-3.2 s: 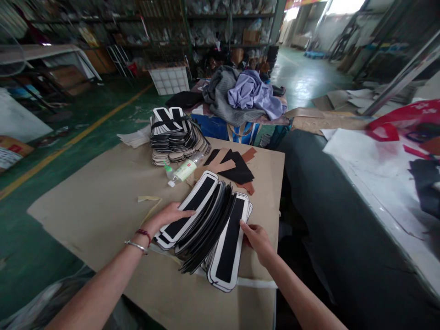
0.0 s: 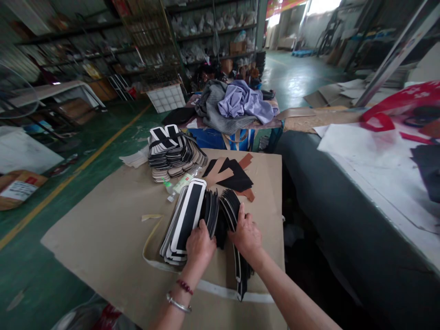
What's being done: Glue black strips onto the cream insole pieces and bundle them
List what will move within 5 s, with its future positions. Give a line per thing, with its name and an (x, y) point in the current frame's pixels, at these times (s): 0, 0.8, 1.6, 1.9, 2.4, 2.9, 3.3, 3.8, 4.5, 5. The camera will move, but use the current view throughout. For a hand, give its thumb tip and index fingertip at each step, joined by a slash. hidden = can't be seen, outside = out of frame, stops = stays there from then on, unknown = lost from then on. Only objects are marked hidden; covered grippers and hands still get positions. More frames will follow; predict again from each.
stack of insoles with beige backs: (208, 220) hidden outside outside outside outside outside outside outside outside
stack of cream insoles with black strips: (236, 237) (242, 235) (248, 221) (248, 231) stops
right hand: (234, 229)/(242, 204) (237, 226)/(251, 203) (265, 216)/(267, 212) (268, 249)/(268, 273) outside/(292, 302) outside/(332, 295) outside outside outside outside

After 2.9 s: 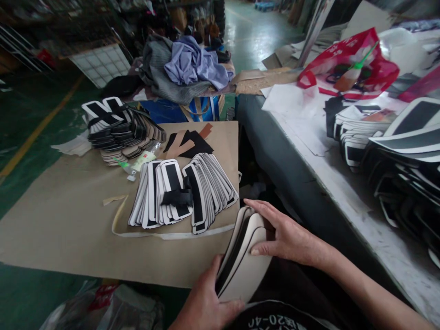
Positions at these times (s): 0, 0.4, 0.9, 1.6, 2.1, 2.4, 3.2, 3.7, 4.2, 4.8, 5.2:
stack of insoles with beige backs: (241, 264) (232, 254) (234, 255) (234, 256) (233, 254) stops
left hand: (240, 302)/(230, 257) (227, 268)/(223, 251) (224, 268)/(224, 251) (216, 269)/(224, 251) (220, 266)/(223, 248) (219, 264)/(223, 248) (214, 267)/(222, 247) (218, 264)/(221, 247) (216, 265)/(220, 247) (218, 263)/(219, 247) (221, 263)/(220, 247)
right hand: (254, 251)/(247, 204) (271, 250)/(264, 221) (279, 259)/(273, 234) (278, 259)/(268, 238) (277, 258)/(271, 243) (277, 258)/(271, 245) (277, 256)/(270, 247) (274, 253)/(269, 242) (266, 259)/(269, 228) (262, 255)/(264, 234) (261, 254)/(264, 230)

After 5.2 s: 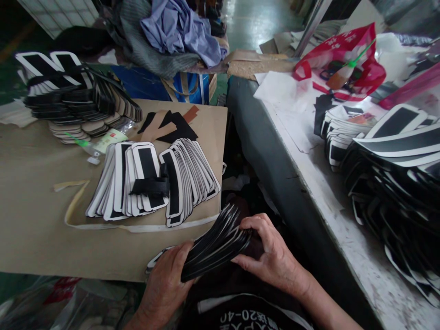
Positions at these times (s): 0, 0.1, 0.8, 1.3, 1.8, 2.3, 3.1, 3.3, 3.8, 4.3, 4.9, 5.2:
stack of insoles with beige backs: (203, 250) (204, 251) (198, 249) (194, 248) (192, 246) (189, 244) (186, 251) (186, 251) (188, 251) (187, 251) stops
left hand: (192, 262)/(193, 244) (191, 262)/(193, 245) (187, 261)/(189, 243) (172, 264)/(186, 242) (175, 259)/(185, 239) (176, 255)/(183, 237) (174, 258)/(180, 242) (174, 259)/(179, 243) (174, 261)/(181, 244) stops
right hand: (235, 255)/(241, 229) (235, 255)/(242, 220) (230, 247)/(234, 220) (228, 250)/(233, 227) (225, 248)/(230, 224) (224, 245)/(230, 222) (221, 252)/(228, 228) (223, 252)/(228, 226) (222, 255)/(230, 227) (221, 252)/(222, 215) (219, 246)/(219, 215) (219, 249)/(219, 219)

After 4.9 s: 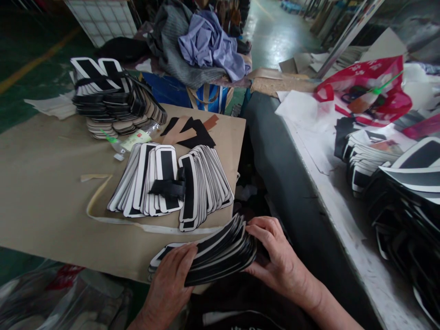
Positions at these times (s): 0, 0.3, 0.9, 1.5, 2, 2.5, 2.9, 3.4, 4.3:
stack of insoles with beige backs: (206, 257) (206, 257) (208, 261) (208, 260) (205, 259) (204, 257) (198, 257) (154, 246) (140, 244)
left hand: (187, 266)/(198, 249) (187, 267)/(197, 250) (188, 270)/(199, 252) (187, 270)/(199, 251) (185, 269)/(198, 251) (183, 268)/(196, 249) (177, 276)/(192, 250) (154, 266)/(143, 254) (143, 256)/(138, 249)
right hand: (242, 261)/(245, 229) (242, 263)/(246, 234) (242, 269)/(248, 224) (242, 270)/(245, 232) (240, 270)/(239, 233) (237, 262)/(236, 234) (229, 257)/(230, 225) (189, 200)/(196, 196) (191, 196)/(194, 186)

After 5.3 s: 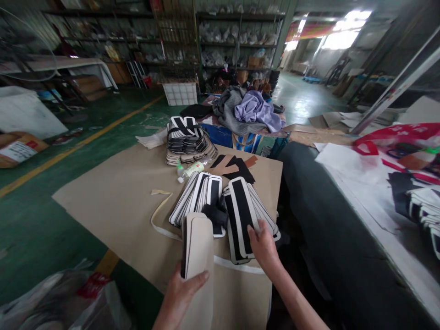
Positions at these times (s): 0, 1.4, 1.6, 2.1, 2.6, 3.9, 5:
stack of insoles with beige backs: (198, 264) (214, 239) (213, 234) (214, 235) (219, 229) (230, 221) (231, 233)
stack of cream insoles with black strips: (247, 218) (245, 222) (245, 222) (233, 223) (249, 231) (243, 222) (244, 232)
left hand: (206, 269)/(196, 258) (217, 242)/(207, 236) (218, 235)/(209, 232) (218, 235)/(205, 230) (224, 228)/(212, 222) (245, 239)/(232, 211) (248, 239)/(232, 212)
right hand: (250, 228)/(253, 222) (261, 207)/(267, 204) (256, 205)/(263, 206) (230, 217)/(239, 208) (252, 220)/(259, 211) unknown

